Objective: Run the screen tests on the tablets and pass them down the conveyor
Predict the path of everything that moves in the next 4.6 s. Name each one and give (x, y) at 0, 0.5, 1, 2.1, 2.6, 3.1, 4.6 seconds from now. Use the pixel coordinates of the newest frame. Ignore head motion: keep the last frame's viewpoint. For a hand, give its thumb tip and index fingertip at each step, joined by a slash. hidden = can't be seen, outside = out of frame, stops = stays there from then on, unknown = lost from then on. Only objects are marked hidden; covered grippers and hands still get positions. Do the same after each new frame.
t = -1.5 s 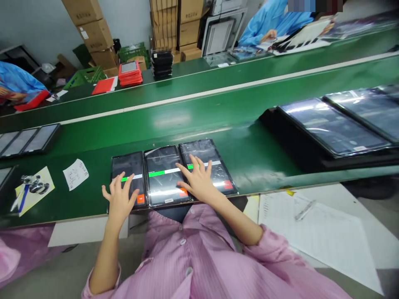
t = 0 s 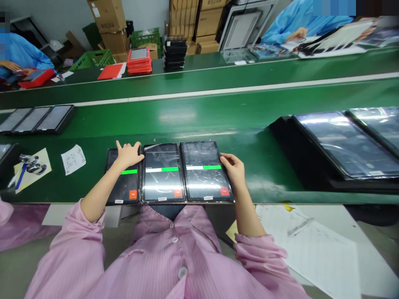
left hand: (143, 154)/(139, 147) (141, 153)/(138, 147) (168, 153)/(173, 140) (170, 161)/(178, 151) (103, 163)/(99, 161) (105, 184)/(104, 180) (94, 187)/(102, 182)
right hand: (220, 157)/(219, 155) (219, 157)/(218, 153) (220, 157)/(221, 150) (221, 158)/(226, 150) (221, 158)/(225, 150) (221, 159)/(226, 150) (157, 213)/(154, 193)

